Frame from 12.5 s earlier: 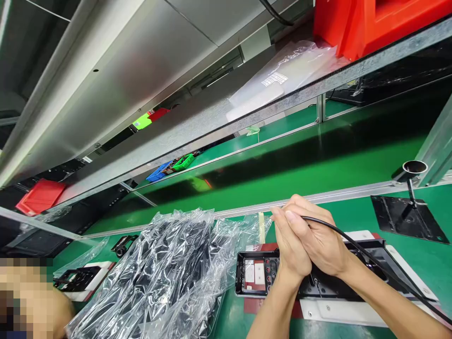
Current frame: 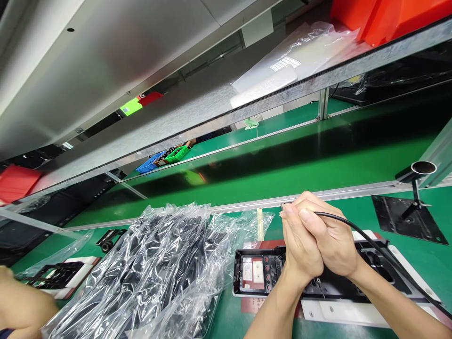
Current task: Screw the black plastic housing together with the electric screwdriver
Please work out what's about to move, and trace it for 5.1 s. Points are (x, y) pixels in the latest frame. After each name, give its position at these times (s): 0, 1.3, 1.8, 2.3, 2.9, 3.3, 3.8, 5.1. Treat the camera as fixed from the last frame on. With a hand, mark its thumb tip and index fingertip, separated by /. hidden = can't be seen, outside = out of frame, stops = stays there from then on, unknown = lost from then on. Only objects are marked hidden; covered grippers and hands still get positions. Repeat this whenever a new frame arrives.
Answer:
yellow-handled corded tool (electric screwdriver): (316, 237) (316, 238) (319, 237) (311, 234) (311, 234) (308, 237) (312, 240) (301, 241)
right hand: (300, 209)/(292, 229) (301, 211)/(299, 232) (301, 210)/(298, 230) (301, 207)/(281, 208) (311, 205)/(309, 227) (317, 207)/(317, 228) (327, 209)/(323, 230) (312, 213)/(314, 233)

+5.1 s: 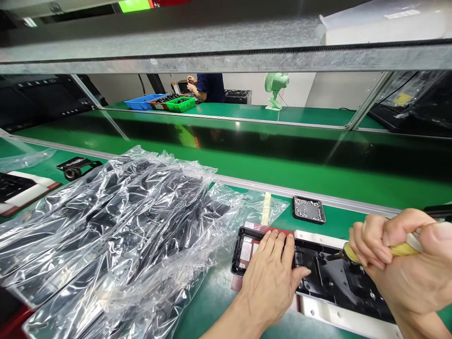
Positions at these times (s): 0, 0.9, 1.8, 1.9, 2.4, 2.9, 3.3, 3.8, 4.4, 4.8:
right hand: (425, 224)/(401, 248) (418, 219)/(396, 246) (424, 222)/(396, 248) (420, 221)/(395, 248) (418, 220)/(394, 246) (414, 220)/(393, 247) (411, 216)/(389, 243) (409, 217)/(391, 244) stops

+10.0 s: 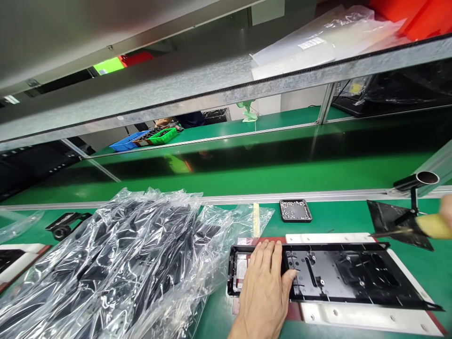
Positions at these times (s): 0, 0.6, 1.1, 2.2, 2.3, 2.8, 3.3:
yellow-handled corded tool (electric screwdriver): hidden (336, 238) (327, 240) stops

